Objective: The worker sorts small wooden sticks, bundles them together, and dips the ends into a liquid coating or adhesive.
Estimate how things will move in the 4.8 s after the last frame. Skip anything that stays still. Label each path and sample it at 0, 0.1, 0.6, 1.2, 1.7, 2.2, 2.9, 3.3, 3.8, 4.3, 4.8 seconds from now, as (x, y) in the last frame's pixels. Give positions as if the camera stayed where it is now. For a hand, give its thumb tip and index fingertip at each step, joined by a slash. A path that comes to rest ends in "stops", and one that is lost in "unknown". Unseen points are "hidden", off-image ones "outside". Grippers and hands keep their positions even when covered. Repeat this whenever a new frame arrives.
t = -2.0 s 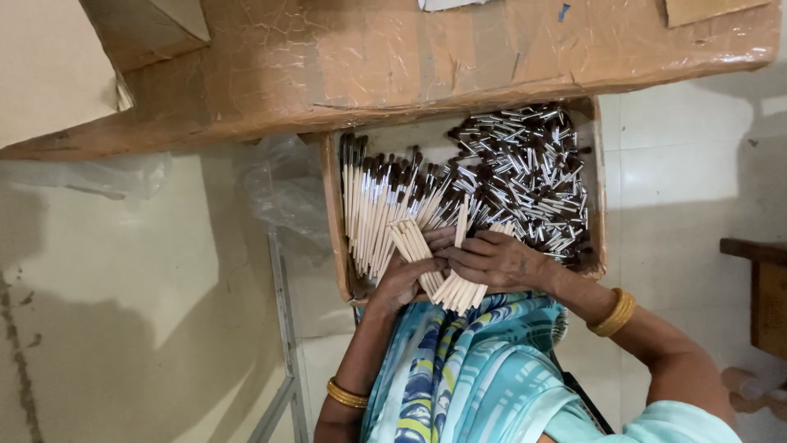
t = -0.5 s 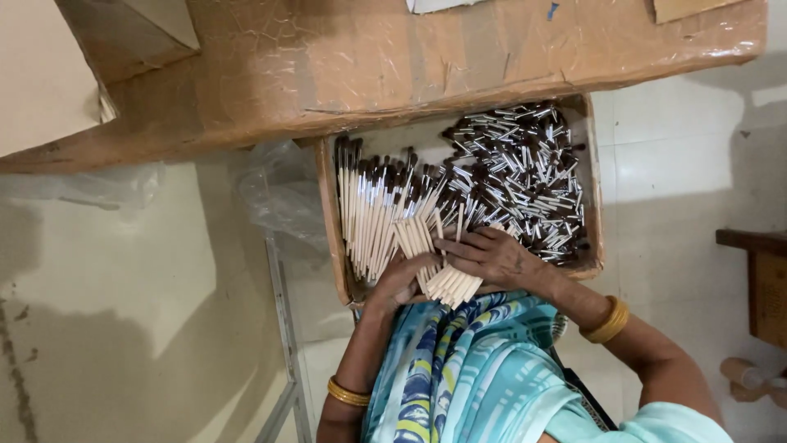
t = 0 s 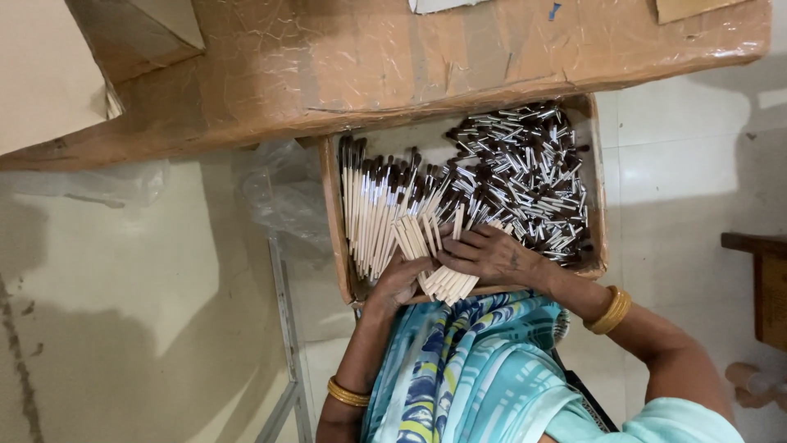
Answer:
large bundle of wooden sticks: (465, 266) (465, 266) (480, 231) (484, 258) (475, 280) (464, 232) (461, 276) (474, 232) (455, 230) (467, 204) (460, 12)
left hand: (434, 263)/(440, 229) (432, 262)/(434, 231) (448, 256)/(444, 218) (436, 253)/(453, 231) (441, 263)/(448, 231) (442, 257)/(440, 230) (438, 267)/(447, 231) (435, 250)/(440, 228) (442, 230)/(454, 223) (438, 193)/(458, 179) (498, 58)/outside
right hand: (467, 277)/(441, 254) (467, 275)/(441, 256) (461, 252)/(464, 233) (470, 266)/(474, 239) (470, 274)/(453, 259) (447, 246)/(455, 222) (457, 276)/(441, 264) (449, 247)/(453, 223) (444, 248)/(452, 221) (453, 222)/(467, 181) (429, 79)/(434, 11)

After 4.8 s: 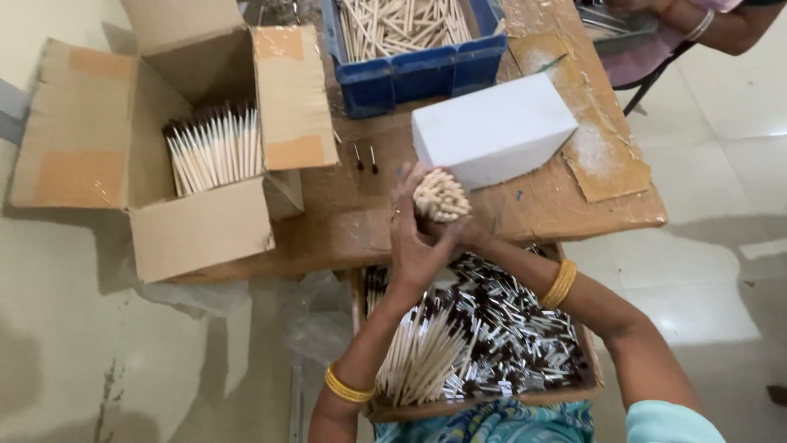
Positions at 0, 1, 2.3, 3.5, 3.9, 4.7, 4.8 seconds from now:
large bundle of wooden sticks: (440, 198) (417, 230) (532, 209) (541, 147) (478, 124) (473, 127) (471, 128)
white cardboard box cover: (492, 132) (492, 132) (482, 155) (363, 102) (336, 105) (342, 112) (347, 111)
left hand: (463, 224)/(412, 171) (440, 229)/(410, 190) (443, 214)/(419, 147) (326, 163)/(339, 151) (311, 168)/(315, 160) (313, 167)/(324, 156) (318, 164)/(328, 152)
right hand: (426, 234)/(427, 195) (408, 255)/(395, 215) (502, 202)/(514, 199) (530, 125)/(538, 129) (456, 110)/(469, 109) (447, 114)/(460, 114) (446, 116)/(458, 115)

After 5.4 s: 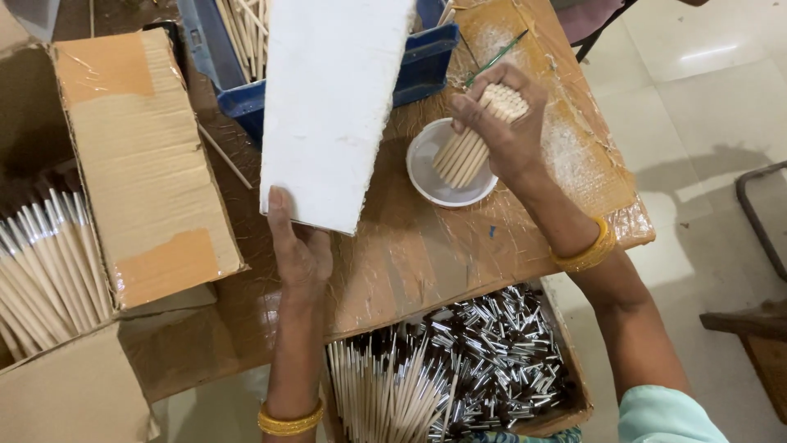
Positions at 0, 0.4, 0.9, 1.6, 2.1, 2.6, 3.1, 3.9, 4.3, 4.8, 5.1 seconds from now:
large bundle of wooden sticks: (480, 135) (467, 140) (548, 106) (622, 132) (614, 132) (616, 134) (612, 132) (606, 130) (610, 133) (608, 128) (607, 127)
white cardboard box cover: (332, 106) (352, 107) (405, 107) (461, 138) (461, 138) (461, 138) (476, 152) (498, 152) stops
single wooden stick: hidden hidden (495, 200) (495, 200) (565, 235) (561, 234) (561, 234) (536, 210) (540, 250) (507, 239) (502, 242)
left hand: (276, 201)/(282, 177) (293, 199)/(292, 178) (335, 187)/(316, 150) (496, 227)/(506, 198) (549, 271)/(560, 258) (435, 192)/(370, 134) (442, 231)/(386, 163) (495, 242)/(523, 206) (504, 265)/(520, 240) (469, 275)/(496, 247) (464, 280)/(494, 247)
right hand: (460, 99)/(470, 98) (433, 116)/(448, 117) (567, 35)/(571, 41) (605, 96)/(625, 100) (595, 96)/(613, 101) (594, 98)/(612, 104) (590, 96)/(609, 102) (583, 98)/(602, 101) (587, 99)/(606, 102) (587, 93)/(606, 103) (583, 93)/(604, 99)

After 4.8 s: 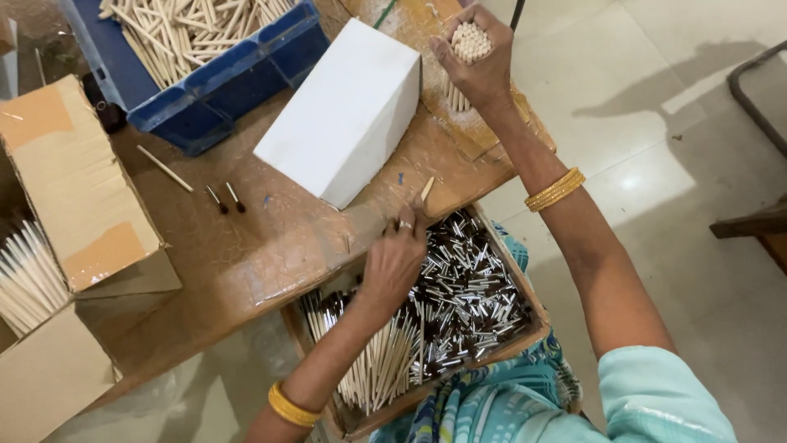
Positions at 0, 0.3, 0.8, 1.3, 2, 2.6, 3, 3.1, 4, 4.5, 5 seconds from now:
large bundle of wooden sticks: (465, 64) (463, 64) (463, 62) (460, 58) (517, 113) (555, 114) (551, 181) (531, 196) (398, 379) (415, 381) (309, 385)
single wooden stick: (424, 194) (420, 198) (423, 194) (420, 185) (370, 215) (362, 217) (233, 261) (214, 262) (175, 269) stops
left hand: (395, 236)/(412, 204) (392, 241)/(407, 204) (402, 235)/(406, 198) (398, 223)/(404, 187) (352, 244)/(353, 219) (351, 240)/(345, 230) (232, 281)/(222, 274) (216, 289)/(200, 277) (419, 379)/(416, 356) (440, 406)/(429, 374) (332, 375)/(319, 360)
right hand: (432, 39)/(453, 42) (427, 40)/(449, 39) (427, 39)/(448, 37) (440, 28)/(455, 29) (500, 81)/(520, 84) (573, 65)/(577, 70) (589, 119)/(591, 138) (569, 138)/(574, 156) (439, 420)/(430, 414) (343, 262)/(322, 263) (367, 254)/(359, 251)

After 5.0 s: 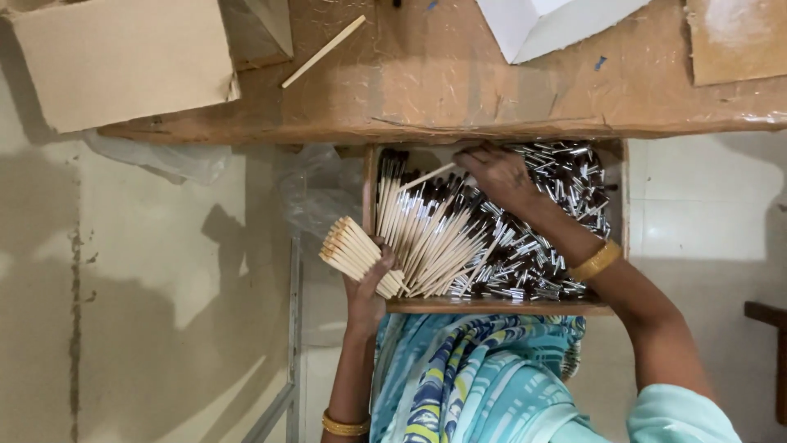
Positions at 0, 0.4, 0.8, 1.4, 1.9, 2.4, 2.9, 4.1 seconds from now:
large bundle of wooden sticks: (362, 258) (406, 242) (414, 254) (418, 253) (431, 253) (455, 278) (395, 268) (402, 259)
single wooden stick: (428, 176) (430, 230) hidden hidden hidden hidden hidden hidden
left hand: (390, 260)/(380, 241) (430, 242)/(416, 224) (437, 264)/(432, 248) (442, 272)/(436, 249) (455, 274)/(449, 245) (462, 293)/(456, 263) (420, 284)/(410, 270) (429, 268)/(423, 255)
right hand: (465, 167)/(458, 161) (458, 257)/(453, 252) (459, 273)/(453, 269) (505, 178)/(498, 168) (499, 200)/(491, 204) (492, 234)/(489, 242) (498, 196)/(482, 190) (520, 189)/(520, 185)

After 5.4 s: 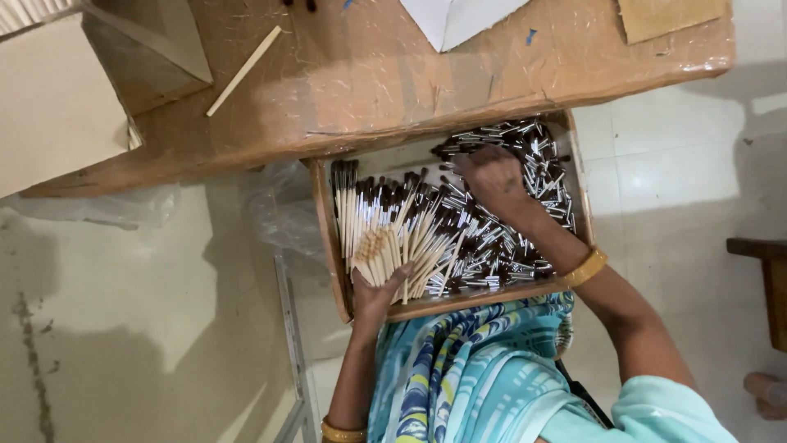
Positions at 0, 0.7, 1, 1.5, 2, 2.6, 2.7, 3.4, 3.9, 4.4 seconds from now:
large bundle of wooden sticks: (379, 256) (415, 259) (390, 267) (396, 246) (399, 243) (401, 244) (400, 243) (403, 254) (390, 247) (401, 246)
brush head with metal ferrule: hidden hidden hidden (451, 178) (465, 183) (459, 207) (458, 209) hidden hidden hidden
left hand: (406, 269)/(381, 253) (431, 269)/(421, 250) (414, 277)/(402, 266) (425, 258)/(418, 246) (430, 258)/(420, 237) (430, 262)/(431, 254) (431, 261)/(432, 253) (426, 263)/(414, 245) (421, 260)/(421, 247) (430, 259)/(424, 240)
right hand: (465, 172)/(461, 166) (447, 217)/(443, 224) (458, 178)/(455, 167) (461, 180)/(463, 180) (464, 195)/(461, 187) (466, 198)/(459, 200) (468, 196)/(460, 200) (442, 197)/(445, 185) (451, 190)/(445, 195) (454, 205)/(453, 209)

